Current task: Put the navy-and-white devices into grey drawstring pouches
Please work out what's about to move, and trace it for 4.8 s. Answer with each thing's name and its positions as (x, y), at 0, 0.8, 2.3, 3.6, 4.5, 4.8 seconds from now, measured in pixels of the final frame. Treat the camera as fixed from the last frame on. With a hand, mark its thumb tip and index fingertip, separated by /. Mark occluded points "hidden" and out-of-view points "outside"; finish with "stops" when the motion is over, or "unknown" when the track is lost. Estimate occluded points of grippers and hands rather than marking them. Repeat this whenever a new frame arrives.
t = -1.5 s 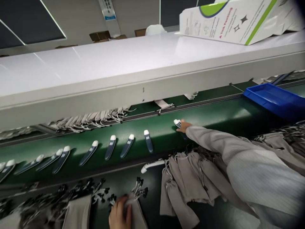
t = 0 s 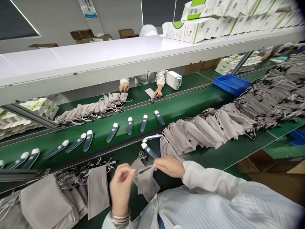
navy-and-white device: (144, 123) (144, 123) (144, 123) (164, 103) hidden hidden
grey drawstring pouch: (145, 177) (176, 157) hidden hidden hidden hidden
grey drawstring pouch: hidden (145, 178) (158, 163) hidden hidden hidden
grey drawstring pouch: hidden hidden (145, 178) (145, 172) (166, 161) (235, 137)
left hand: (133, 170)/(129, 173) (132, 169)/(133, 169) (124, 169)/(126, 166) (134, 162)/(135, 163) (129, 167)/(129, 170) (139, 161)/(137, 159)
right hand: (156, 167)/(153, 171) (155, 134)/(152, 130) (175, 161)/(171, 170) (163, 99)/(166, 97) (195, 158)/(194, 168) (227, 102)/(220, 108)

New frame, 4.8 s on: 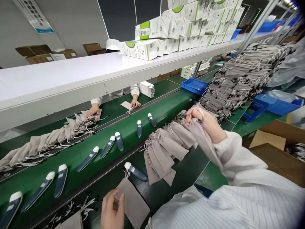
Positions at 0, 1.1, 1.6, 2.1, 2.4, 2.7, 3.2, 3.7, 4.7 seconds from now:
navy-and-white device: (152, 120) hidden (127, 171) hidden hidden hidden hidden hidden hidden
navy-and-white device: (119, 141) (119, 141) (119, 141) (119, 141) (119, 141) (119, 141) (140, 122) (120, 172) hidden
grey drawstring pouch: (134, 204) (134, 195) (136, 212) (149, 190) (193, 147) (177, 140) hidden hidden hidden
grey drawstring pouch: hidden hidden hidden (132, 194) (132, 194) (132, 194) (130, 196) (130, 213) (181, 141)
left hand: (122, 193)/(121, 190) (117, 197)/(119, 200) (127, 199)/(126, 205) (111, 207)/(112, 200) (120, 186)/(118, 182) (117, 188)/(117, 186) (114, 199)/(116, 202) (125, 198)/(124, 205) (116, 186)/(116, 183)

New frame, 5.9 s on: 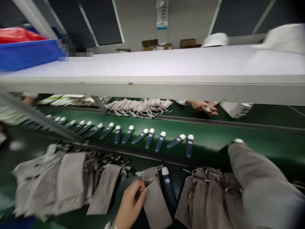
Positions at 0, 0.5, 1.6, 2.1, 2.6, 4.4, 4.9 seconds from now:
navy-and-white device: (193, 158) (173, 166) hidden hidden hidden hidden hidden
grey drawstring pouch: (156, 205) (152, 216) hidden hidden hidden hidden hidden
stack of grey pouches: (71, 178) (71, 178) (71, 178) (78, 174) (83, 178) hidden hidden
left hand: (146, 188)/(145, 193) (155, 202)/(151, 205) (55, 195)/(48, 189) (85, 182)/(71, 184) (91, 184)/(79, 182) unknown

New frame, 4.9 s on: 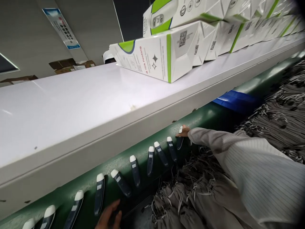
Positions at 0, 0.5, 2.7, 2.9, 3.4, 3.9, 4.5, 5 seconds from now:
navy-and-white device: hidden hidden (165, 151) (161, 149) outside hidden hidden hidden
navy-and-white device: hidden hidden (124, 203) (124, 203) (124, 203) (124, 203) (124, 203) (158, 155)
bunch of navy-and-white devices: (166, 151) (161, 154) outside stops
left hand: (120, 204)/(120, 196) (155, 160)/(151, 155) outside outside outside outside outside outside

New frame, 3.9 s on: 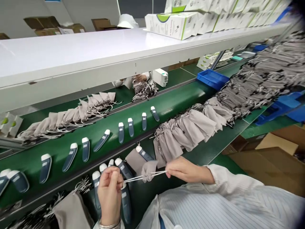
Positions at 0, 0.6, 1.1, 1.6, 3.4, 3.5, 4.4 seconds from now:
navy-and-white device: (155, 114) (155, 114) (156, 106) hidden hidden hidden hidden
navy-and-white device: (131, 127) (131, 127) (131, 127) hidden hidden hidden (135, 152)
grey drawstring pouch: (149, 170) (174, 143) hidden hidden hidden hidden hidden
grey drawstring pouch: (136, 160) (136, 160) (130, 151) (105, 164) hidden hidden hidden
grey drawstring pouch: hidden hidden hidden hidden (139, 163) (136, 165) (127, 195)
left hand: (121, 169)/(122, 167) (130, 159)/(132, 154) (131, 158)/(134, 160) (134, 162)/(135, 165) (128, 157)/(128, 159) (128, 157)/(127, 160) (141, 194)/(135, 185)
right hand: (167, 171)/(167, 179) (168, 124)/(166, 125) (154, 108)/(157, 107) unknown

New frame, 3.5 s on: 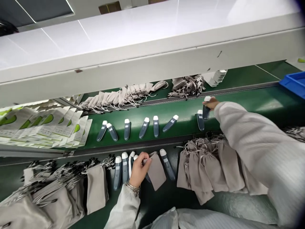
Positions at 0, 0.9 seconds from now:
grey drawstring pouch: (156, 172) (144, 216)
left hand: (150, 159)/(149, 161) outside/(154, 206)

